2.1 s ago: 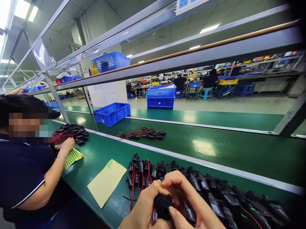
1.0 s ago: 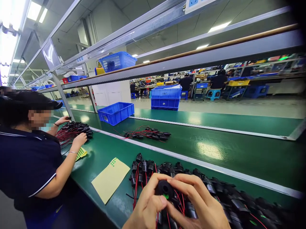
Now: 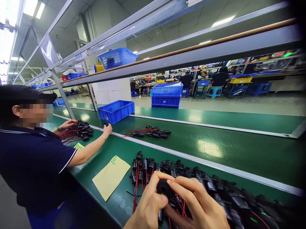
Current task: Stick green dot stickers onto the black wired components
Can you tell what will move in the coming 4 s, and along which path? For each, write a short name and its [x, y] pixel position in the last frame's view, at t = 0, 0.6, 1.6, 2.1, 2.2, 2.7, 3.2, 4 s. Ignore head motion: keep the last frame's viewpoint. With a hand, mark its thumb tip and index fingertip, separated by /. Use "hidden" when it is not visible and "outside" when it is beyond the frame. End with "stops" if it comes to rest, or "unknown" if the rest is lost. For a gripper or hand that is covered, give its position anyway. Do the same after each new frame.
yellow sheet of green dot stickers: [111, 177] [111, 177] [111, 177] [111, 177] [111, 177] [114, 177] [130, 186] [167, 193]
black component with red wire: [164, 189] [166, 189] [183, 174] [182, 171] [181, 170] hidden hidden hidden
left hand: [168, 198]/[174, 184] [169, 194]/[176, 184] [158, 198]/[164, 199] [121, 178]/[123, 179] [122, 183]/[124, 183] [115, 165]/[112, 161] [131, 165]/[129, 159] [160, 189]/[161, 174]
right hand: [170, 194]/[167, 185] [171, 191]/[168, 180] [185, 173]/[187, 170] [178, 167]/[185, 174] [178, 165]/[186, 175] [183, 162]/[189, 171] [171, 174]/[168, 175] [169, 189]/[161, 188]

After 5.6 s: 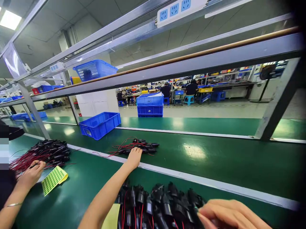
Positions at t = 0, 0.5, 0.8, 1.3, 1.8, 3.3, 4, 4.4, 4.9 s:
black component with red wire: hidden [138, 139] [140, 185] outside outside outside outside stops
left hand: [142, 157]/[143, 153] [141, 140]/[139, 136] [156, 188]/[143, 180] outside outside outside outside outside outside

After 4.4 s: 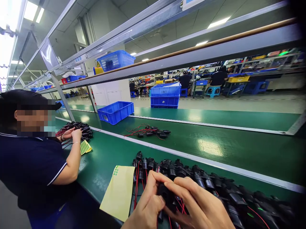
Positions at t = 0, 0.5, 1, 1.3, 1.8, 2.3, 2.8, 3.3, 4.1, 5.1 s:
yellow sheet of green dot stickers: [118, 192] [118, 192] [118, 192] [118, 192] [118, 192] [118, 192] [117, 195] [128, 185] [170, 204] [131, 175]
black component with red wire: [165, 192] [166, 192] [166, 191] [168, 191] [186, 184] [201, 175] hidden hidden hidden hidden
left hand: [164, 199]/[168, 187] [165, 199]/[168, 185] [163, 197]/[166, 182] [168, 202]/[169, 184] [175, 211]/[180, 200] [95, 144]/[107, 151] [117, 180]/[119, 163] [125, 169]/[118, 154] [165, 193]/[165, 191] [127, 155]/[126, 157]
right hand: [170, 195]/[166, 185] [169, 193]/[164, 178] [169, 192]/[163, 179] [171, 190]/[168, 181] [185, 182]/[185, 174] [191, 173]/[210, 183] [195, 164]/[201, 166] [178, 169]/[177, 166] [170, 186]/[163, 185] unknown

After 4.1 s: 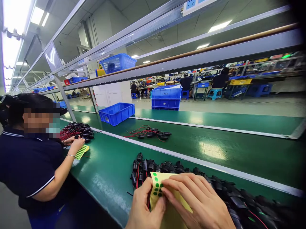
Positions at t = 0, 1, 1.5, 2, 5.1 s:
yellow sheet of green dot stickers: [170, 205] [121, 192] stops
black component with red wire: hidden hidden [149, 130] [130, 106] [158, 209]
left hand: [165, 194]/[165, 193] [127, 156]/[126, 158] [154, 137]/[153, 134] [139, 108]/[135, 106] [167, 221]/[156, 202]

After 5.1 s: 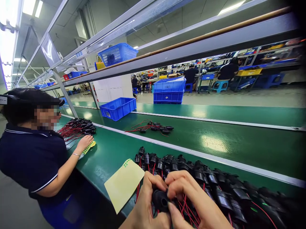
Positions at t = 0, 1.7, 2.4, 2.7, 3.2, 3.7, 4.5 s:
black component with red wire: [161, 200] [161, 188] [161, 187] [162, 187] [163, 189] [161, 188] [171, 197]
right hand: [174, 200]/[170, 197] [165, 190]/[160, 182] [168, 189]/[163, 182] [169, 187]/[162, 180] [170, 190]/[161, 179] [169, 188]/[159, 182] [184, 203]/[169, 187]

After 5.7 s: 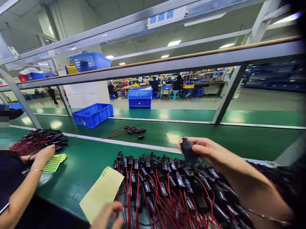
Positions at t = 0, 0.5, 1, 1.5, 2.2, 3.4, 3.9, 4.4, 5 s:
yellow sheet of green dot stickers: [101, 194] [105, 195] [103, 188] [118, 197] [144, 184] [109, 197] [108, 193] stops
black component with red wire: [188, 150] [184, 167] [178, 165] hidden hidden hidden hidden hidden hidden
black component with red wire: hidden hidden hidden hidden hidden [141, 137] [141, 137] [137, 123] [137, 175]
right hand: [188, 149]/[182, 153] [176, 165]/[191, 171] [170, 160]/[176, 161] [173, 155]/[175, 158] [153, 164]/[153, 157] [148, 168]/[148, 170] unknown

